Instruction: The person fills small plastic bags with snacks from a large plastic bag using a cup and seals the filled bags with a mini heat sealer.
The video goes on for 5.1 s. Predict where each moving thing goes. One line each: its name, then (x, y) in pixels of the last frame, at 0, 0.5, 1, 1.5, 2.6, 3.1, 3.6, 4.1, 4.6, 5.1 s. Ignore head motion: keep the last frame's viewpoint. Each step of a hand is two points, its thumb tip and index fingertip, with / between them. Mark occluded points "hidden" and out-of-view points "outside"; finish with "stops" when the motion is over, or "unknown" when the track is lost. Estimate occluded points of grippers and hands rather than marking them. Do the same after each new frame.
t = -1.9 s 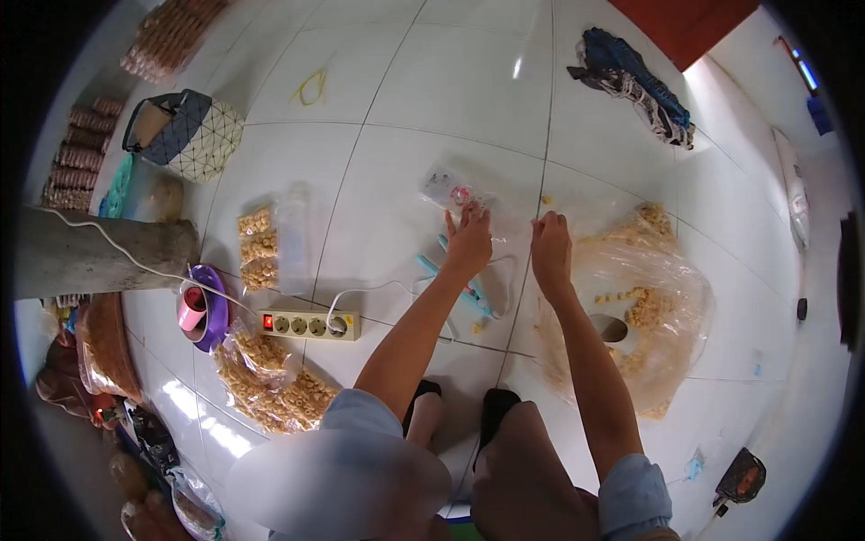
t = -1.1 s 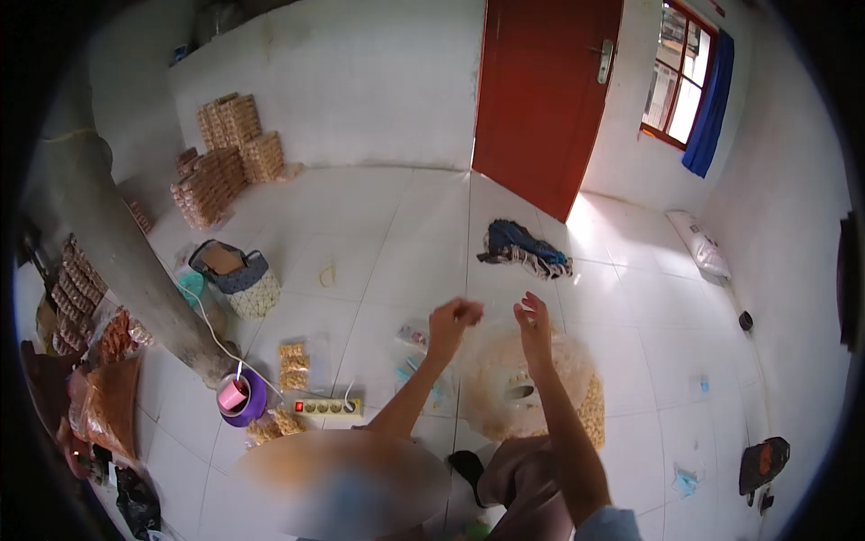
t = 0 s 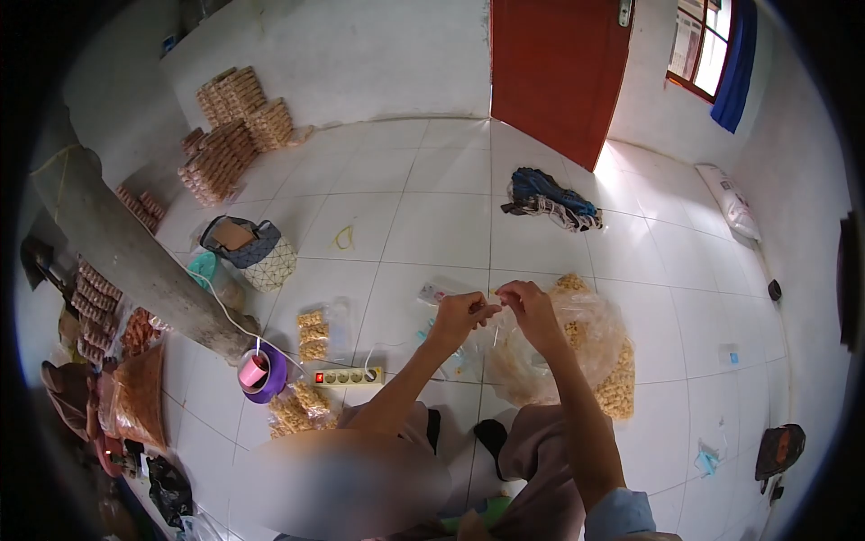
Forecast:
small clear plastic bag: (499, 315) (499, 320) (504, 324) (497, 308) (561, 312) (515, 335) (524, 326) (525, 316) (528, 319) (516, 323)
white scoop cup: (546, 356) (546, 356) (546, 356) (546, 356) (546, 356) (543, 359) (583, 329) (569, 309) (549, 314) (542, 334)
left hand: (495, 312)/(489, 312) (496, 320)/(491, 308) (498, 326)/(499, 307) (469, 300)/(463, 303) (559, 320)/(561, 305) (520, 339)/(519, 330) (528, 329)/(529, 318) (529, 320)/(530, 309) (531, 324)/(534, 314) (522, 326)/(523, 316)
right hand: (502, 300)/(505, 294) (521, 310)/(507, 309) (516, 315)/(501, 309) (541, 310)/(531, 294) (630, 302)/(621, 293) (555, 370)/(559, 344) (587, 339)/(594, 327) (567, 318)/(577, 300) (555, 321)/(553, 304) (550, 336)/(541, 323)

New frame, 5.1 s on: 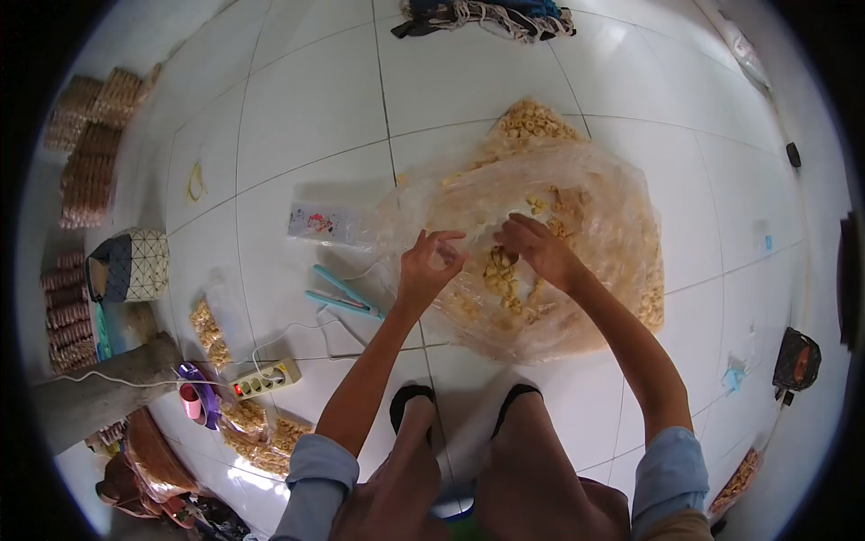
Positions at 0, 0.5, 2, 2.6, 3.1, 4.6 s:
small clear plastic bag: (450, 254) (455, 258) (491, 267) (466, 275) (461, 290) (472, 262)
white scoop cup: (508, 245) (520, 316) (557, 268) (555, 224) (563, 282) (549, 254)
left hand: (463, 255)/(460, 235) (468, 261)/(465, 241) (497, 285)/(488, 246) (492, 285)/(474, 245) (480, 305)/(464, 260) (483, 278)/(468, 221)
right hand: (525, 249)/(503, 229) (539, 331)/(507, 316) (598, 301)/(575, 240) (561, 225)/(547, 206) (585, 285)/(559, 265) (592, 290)/(571, 223)

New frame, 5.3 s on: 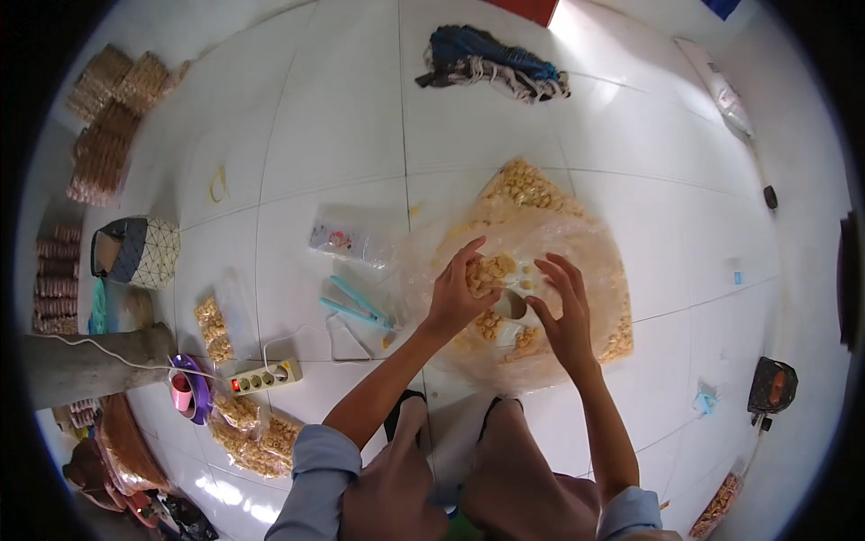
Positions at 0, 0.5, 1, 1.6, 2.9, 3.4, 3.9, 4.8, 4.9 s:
small clear plastic bag: (488, 273) (575, 277) (587, 311) (558, 313) (555, 312) (552, 322) (370, 338) (194, 340) (217, 342)
left hand: (500, 290)/(481, 241) (606, 304)/(573, 206) (587, 341)/(583, 274) (582, 313)/(568, 271) (549, 252)/(548, 243) (535, 246)/(537, 240) (286, 264)/(318, 246) (194, 346)/(192, 318) (217, 345)/(216, 322)
right hand: (520, 302)/(535, 260) (619, 273)/(630, 256) (654, 310)/(656, 307) (609, 304)/(623, 289) (594, 264)/(595, 261) (607, 268)/(604, 263) (423, 245)/(420, 235) (175, 285)/(188, 266) (259, 276)/(269, 262)

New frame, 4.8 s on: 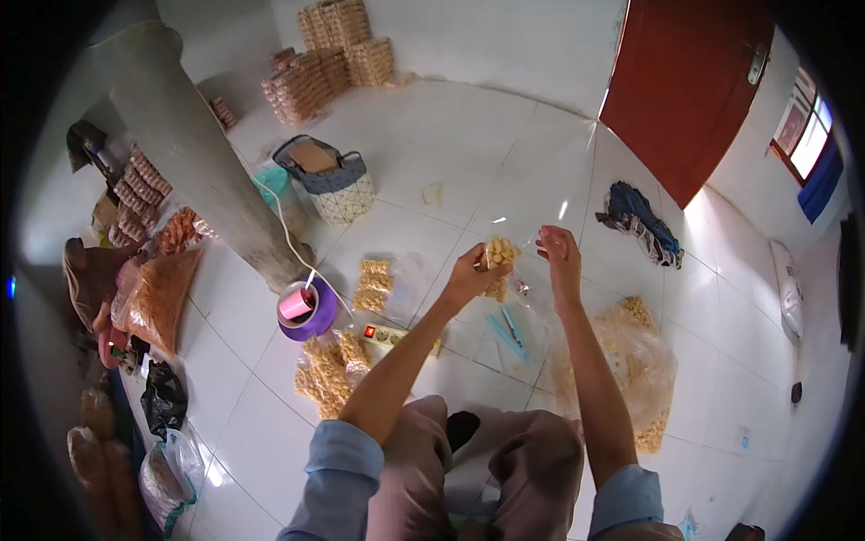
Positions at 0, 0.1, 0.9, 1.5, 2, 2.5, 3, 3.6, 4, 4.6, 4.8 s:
small clear plastic bag: (499, 265) (487, 281) (479, 355) (478, 357) (482, 361) (482, 363) (482, 363) (481, 362) (478, 358) (478, 351) (459, 347)
turquoise mini heat sealer: (510, 333) (510, 333) (515, 322) (517, 349) (512, 348) (511, 350) (509, 350) (509, 352) (523, 338) (508, 323) (508, 327)
left hand: (508, 267)/(500, 254) (496, 279)/(492, 268) (488, 347)/(481, 335) (490, 348)/(485, 337) (492, 354)/(489, 341) (492, 355)/(487, 342) (492, 355)/(486, 343) (490, 355)/(485, 343) (487, 350)/(482, 340) (484, 340)/(480, 332) (462, 337)/(457, 329)
right hand: (548, 233)/(547, 231) (547, 264)/(547, 262) (515, 335)/(527, 321) (520, 356)/(522, 349) (514, 353)/(516, 349) (513, 353)/(514, 350) (513, 353)/(515, 346) (513, 355)/(513, 351) (519, 341)/(529, 337) (507, 330)/(519, 319) (468, 342)/(468, 337)

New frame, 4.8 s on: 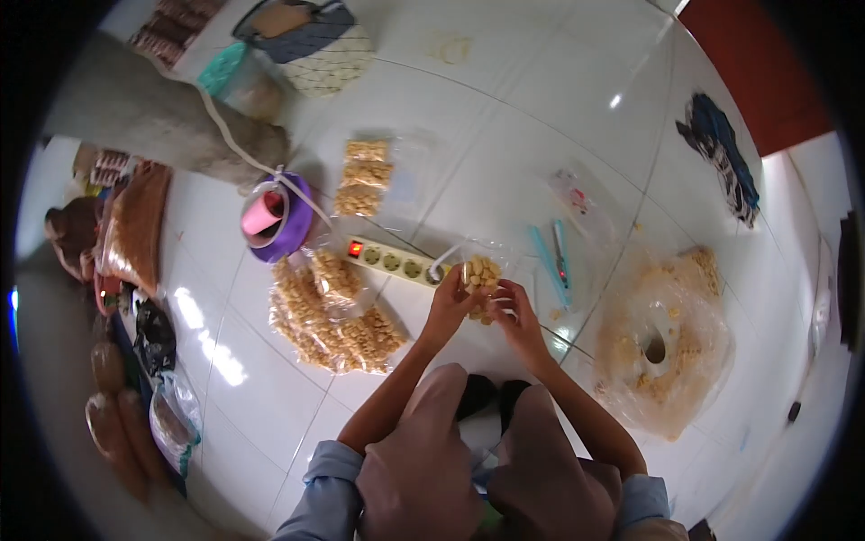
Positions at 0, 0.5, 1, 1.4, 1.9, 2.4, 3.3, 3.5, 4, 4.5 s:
small clear plastic bag: (481, 283) (353, 316) (384, 305) stops
left hand: (488, 290)/(482, 269) (342, 331)/(314, 327) (417, 301)/(411, 294) (425, 280)/(422, 269) (422, 283)/(411, 275) (586, 339)/(594, 329) (607, 257)/(619, 236) (593, 251)/(601, 222) (589, 249)/(601, 225) (594, 243)/(612, 217)
right hand: (497, 300)/(497, 284) (353, 315)/(352, 302) (434, 286)/(445, 275) (433, 273)/(440, 267) (436, 274)/(447, 262) (609, 349)/(608, 343) (621, 272)/(628, 258) (629, 269)/(633, 262) (604, 244)/(609, 235) (603, 240)/(608, 231)

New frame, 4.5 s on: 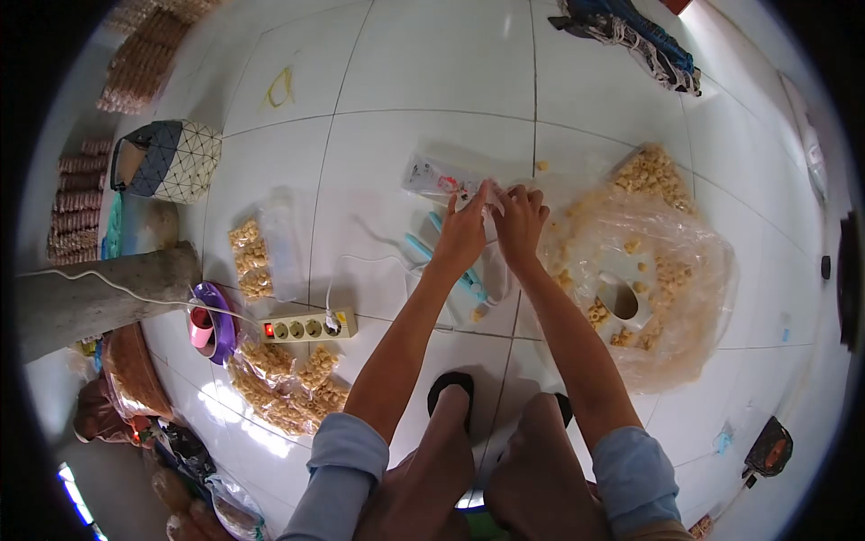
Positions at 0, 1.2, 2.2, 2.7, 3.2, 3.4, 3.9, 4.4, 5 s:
small clear plastic bag: (495, 199) (789, 455) (705, 468) (699, 453) (708, 465) (714, 459) (717, 436) (616, 307) (574, 325)
white scoop cup: (619, 298) (619, 298) (619, 298) (619, 298) (619, 298) (619, 298) (619, 298) (623, 300) (660, 315)
left hand: (480, 219)/(485, 179) (800, 454)/(792, 436) (697, 460)/(695, 437) (668, 467)/(665, 439) (678, 489)/(647, 449) unknown

